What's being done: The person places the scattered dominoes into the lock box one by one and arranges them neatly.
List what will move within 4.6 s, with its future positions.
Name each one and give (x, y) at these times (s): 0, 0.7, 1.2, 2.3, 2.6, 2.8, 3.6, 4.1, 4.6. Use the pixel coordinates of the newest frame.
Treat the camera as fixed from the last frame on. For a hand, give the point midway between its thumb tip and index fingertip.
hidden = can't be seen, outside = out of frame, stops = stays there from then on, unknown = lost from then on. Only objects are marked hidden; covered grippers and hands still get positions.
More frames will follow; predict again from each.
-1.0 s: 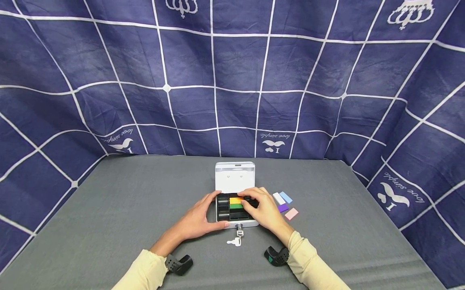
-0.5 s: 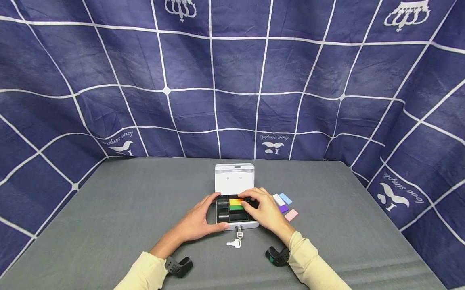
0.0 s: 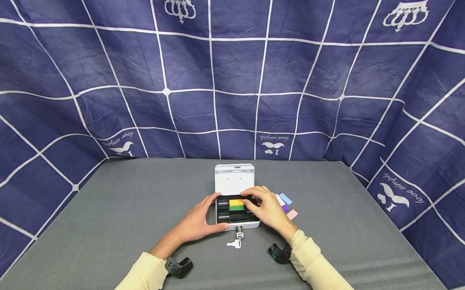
right hand: (239, 200) (245, 195) (251, 191) (263, 184) (267, 183) (270, 183) (277, 184) (280, 185) (281, 189)

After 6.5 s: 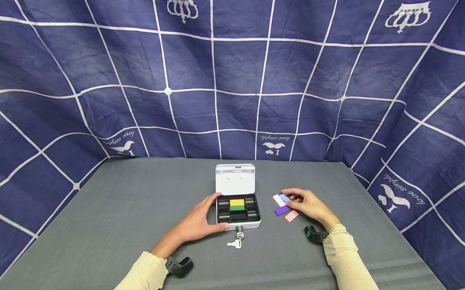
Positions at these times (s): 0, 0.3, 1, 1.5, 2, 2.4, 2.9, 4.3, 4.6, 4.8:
light blue domino: (285, 198) (285, 198) (285, 197) (285, 197) (286, 193) (285, 194) (285, 192) (282, 189) stops
right hand: (283, 200) (283, 200) (284, 201) (284, 201) (285, 197) (285, 198) (286, 196) (283, 192) stops

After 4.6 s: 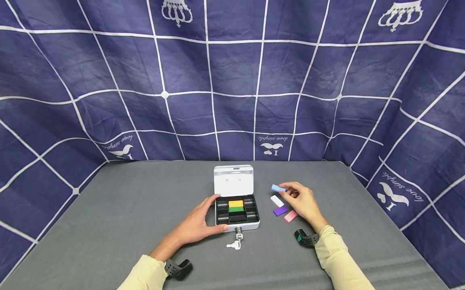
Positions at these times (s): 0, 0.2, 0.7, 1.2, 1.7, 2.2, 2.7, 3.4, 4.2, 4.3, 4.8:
light blue domino: (278, 188) (278, 188) (276, 187) (272, 187) (265, 188) (261, 189) (256, 190) (244, 196) (238, 199) stops
right hand: (279, 192) (279, 191) (276, 190) (271, 190) (264, 191) (260, 192) (255, 193) (243, 198) (236, 203) stops

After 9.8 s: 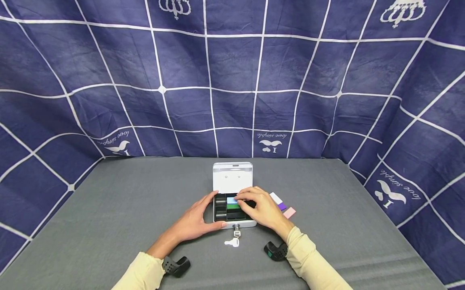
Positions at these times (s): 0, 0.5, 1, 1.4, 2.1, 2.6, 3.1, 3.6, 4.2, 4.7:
right hand: (234, 203) (235, 201) (239, 199) (244, 196) (254, 189) (261, 187) (266, 188) (268, 192) (268, 196) (269, 196)

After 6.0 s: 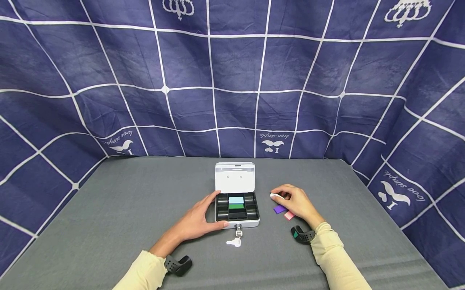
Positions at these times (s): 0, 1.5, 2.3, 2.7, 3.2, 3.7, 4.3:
white domino: (275, 197) (273, 194) (271, 194) (271, 192) (270, 190) (267, 189) (260, 190)
right hand: (270, 197) (272, 198) (270, 197) (271, 195) (269, 193) (265, 192) (258, 194)

